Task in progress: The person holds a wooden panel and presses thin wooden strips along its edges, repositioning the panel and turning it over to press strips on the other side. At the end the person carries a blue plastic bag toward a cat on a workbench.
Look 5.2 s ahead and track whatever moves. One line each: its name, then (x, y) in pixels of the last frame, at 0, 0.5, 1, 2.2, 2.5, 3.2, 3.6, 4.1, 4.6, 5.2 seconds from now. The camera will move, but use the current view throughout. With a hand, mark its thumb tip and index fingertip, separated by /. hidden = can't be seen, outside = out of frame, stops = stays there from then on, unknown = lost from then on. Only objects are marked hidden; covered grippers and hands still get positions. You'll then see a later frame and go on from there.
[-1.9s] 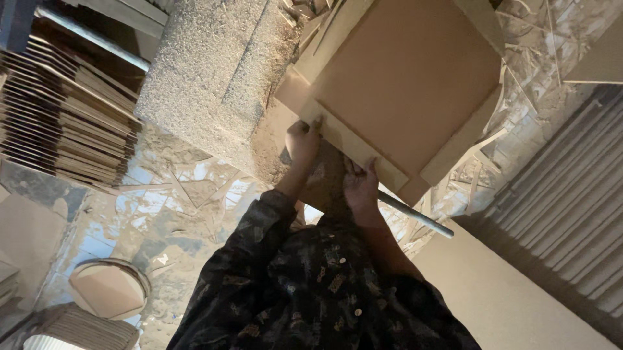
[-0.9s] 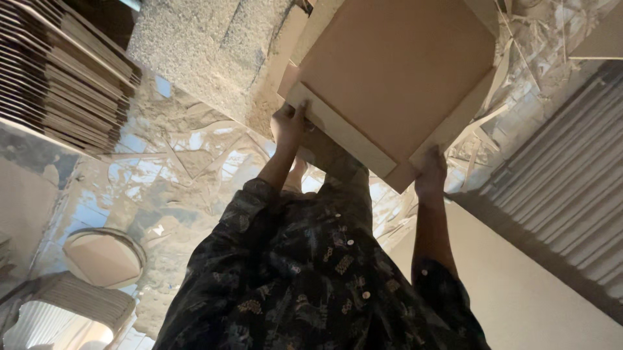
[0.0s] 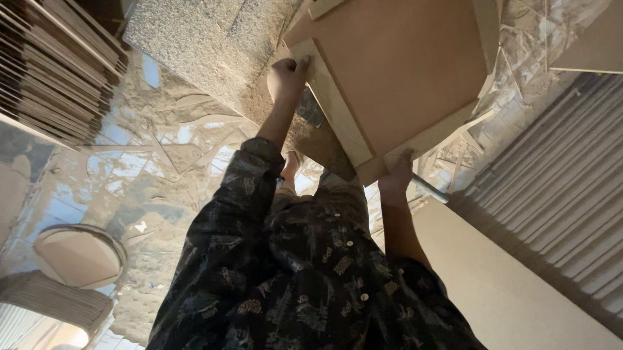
wooden panel with edge strips (rounded): (395, 63) (398, 59) (426, 29) (405, 60) (406, 53) (434, 21) (409, 55) (410, 54) (420, 42) (411, 48)
left hand: (312, 51)/(302, 68) (328, 82)/(321, 89) (346, 34)/(336, 50) (330, 48)/(319, 61) (337, 70)/(323, 88) (358, 9)/(342, 32) (331, 48)/(320, 62) (324, 89)/(309, 105) (329, 49)/(317, 62) (316, 54)/(302, 65)
right hand: (409, 145)/(406, 130) (413, 145)/(399, 131) (431, 125)/(418, 109) (414, 132)/(400, 125) (413, 127)/(405, 121) (427, 101)/(413, 97) (394, 132)/(382, 125) (386, 131)/(378, 126) (385, 107)/(372, 102) (366, 118)/(349, 117)

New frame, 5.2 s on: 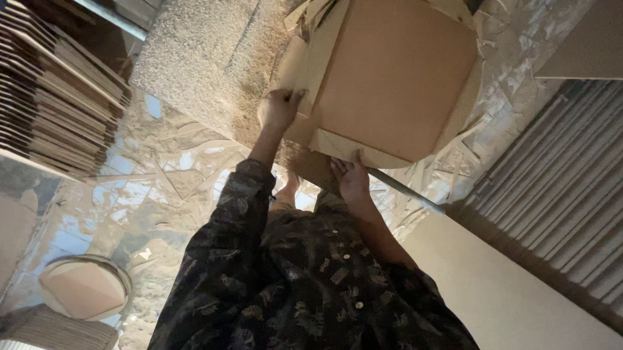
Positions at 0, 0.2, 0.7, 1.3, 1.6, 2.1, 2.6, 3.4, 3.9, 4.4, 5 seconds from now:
left hand: (308, 85)/(296, 95) (309, 82)/(295, 93) (305, 68)/(289, 72) (327, 146)/(322, 146) (325, 137)/(321, 142) (317, 126)/(313, 127) (317, 110)/(311, 106) (320, 93)/(315, 107) (308, 106)/(305, 119) (309, 91)/(302, 106) (326, 102)/(320, 112)
right hand: (359, 140)/(343, 139) (381, 144)/(364, 139) (375, 143)/(364, 138) (372, 156)/(361, 149) (371, 148)/(363, 143) (361, 147)/(354, 143) (360, 141)/(361, 136) (406, 133)/(392, 133) (427, 151)/(409, 155) (418, 153)/(402, 157) (410, 148)/(396, 149)

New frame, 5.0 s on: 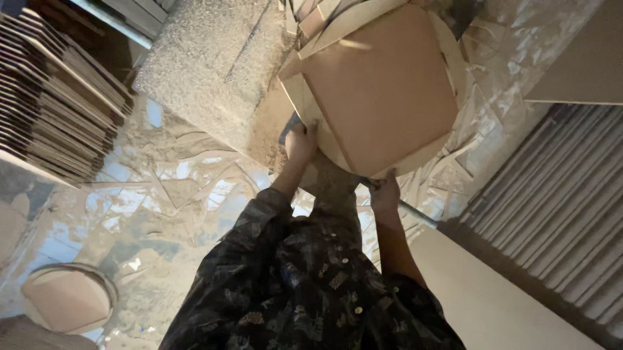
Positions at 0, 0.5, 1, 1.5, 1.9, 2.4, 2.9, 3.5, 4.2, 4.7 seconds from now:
wooden panel with edge strips (rounded): (378, 90) (393, 72) (385, 81) (378, 92) (380, 92) (385, 89) (393, 78) (383, 98) stops
left hand: (318, 115)/(313, 125) (324, 82)/(319, 91) (318, 96)/(312, 101) (308, 95)/(302, 110) (310, 87)/(303, 102) (320, 107)/(314, 120) (330, 86)/(322, 102) (314, 103)/(308, 117) (316, 103)/(310, 118) (314, 97)/(309, 108)
right hand: (396, 160)/(383, 161) (400, 144)/(386, 147) (394, 154)/(379, 152) (392, 159)/(379, 166) (390, 157)/(381, 170) (369, 158)/(366, 157) (396, 144)/(377, 147) (375, 162)/(359, 161) (378, 156)/(363, 154) (364, 164)/(349, 163)

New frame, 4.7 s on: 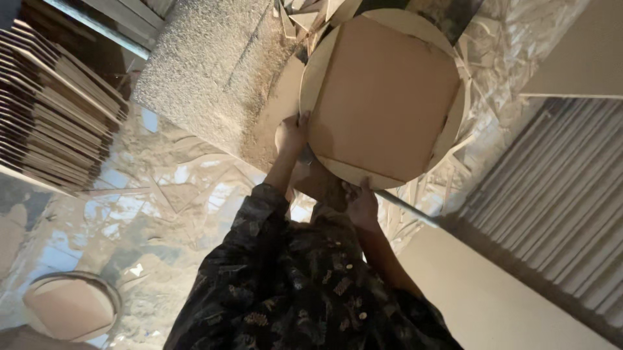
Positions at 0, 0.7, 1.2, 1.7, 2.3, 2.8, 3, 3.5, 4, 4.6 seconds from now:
wooden panel with edge strips (rounded): (384, 98) (386, 93) (384, 94) (382, 97) (384, 133) (248, 196) (143, 265) outside (69, 307) (69, 307)
left hand: (313, 101)/(307, 112) (317, 101)/(309, 113) (313, 80)/(304, 93) (314, 79)/(303, 93) (321, 141)/(319, 142) (200, 242)/(209, 233) (126, 301)/(136, 290) outside (142, 346)/(154, 349) outside
right hand: (364, 166)/(349, 165) (358, 158)/(345, 155) (346, 150)/(323, 148) (364, 156)/(341, 154) (392, 193)/(383, 187) (326, 196)/(314, 205) (263, 218)/(252, 221) (161, 294)/(164, 286) (73, 309)/(83, 298) (142, 226)/(152, 221)

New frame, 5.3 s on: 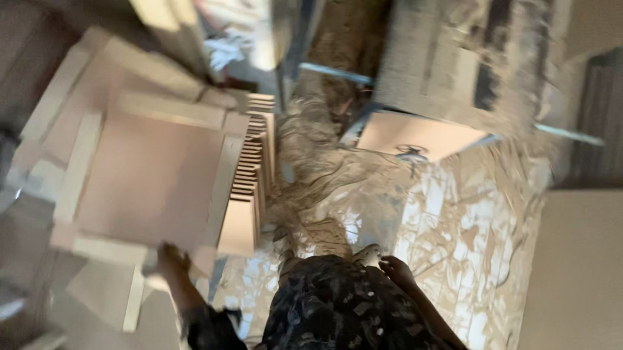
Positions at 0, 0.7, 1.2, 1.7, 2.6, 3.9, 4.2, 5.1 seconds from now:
square wooden panel with edge strips: (151, 180) (393, 156) (499, 120) (497, 88) (498, 83) (501, 68) (510, 52) (504, 75)
left hand: (146, 239)/(165, 237) (365, 201)/(340, 192) (468, 119)/(446, 106) (472, 144)/(465, 148) (470, 130)/(463, 133) (468, 99)/(461, 106) (474, 70)/(468, 82) (465, 108)/(458, 115)
right hand: (374, 258)/(376, 252) (531, 206)/(500, 198) (568, 162)/(553, 167) (555, 130)/(544, 132) (556, 125)/(547, 127) (559, 110)/(548, 112) (560, 89)/(555, 90) (556, 115)/(547, 118)

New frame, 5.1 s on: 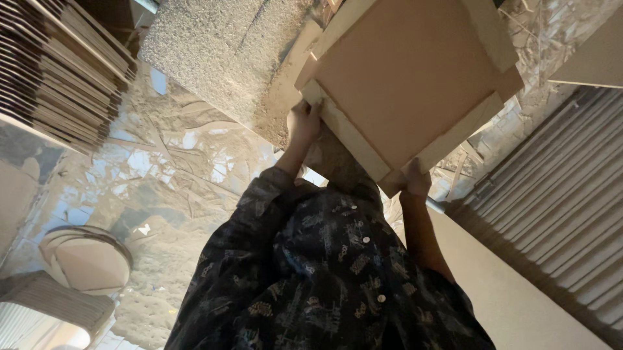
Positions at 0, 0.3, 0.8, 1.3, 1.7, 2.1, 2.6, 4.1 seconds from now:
square wooden panel with edge strips: (409, 72) (404, 73) (401, 73) (405, 70) (405, 67) (403, 73) (397, 75) (416, 47)
left hand: (321, 101)/(317, 104) (320, 98)/(315, 104) (316, 94)/(312, 108) (317, 101)/(313, 107) (317, 85)/(312, 97) (312, 88)/(309, 100) (319, 81)/(316, 87) (345, 52)/(332, 65)
right hand: (417, 156)/(413, 153) (414, 156)/(410, 151) (406, 162)/(400, 154) (414, 157)/(406, 158) (411, 154)/(406, 147) (403, 158)/(400, 150) (399, 154)/(391, 150) (397, 127)/(373, 125)

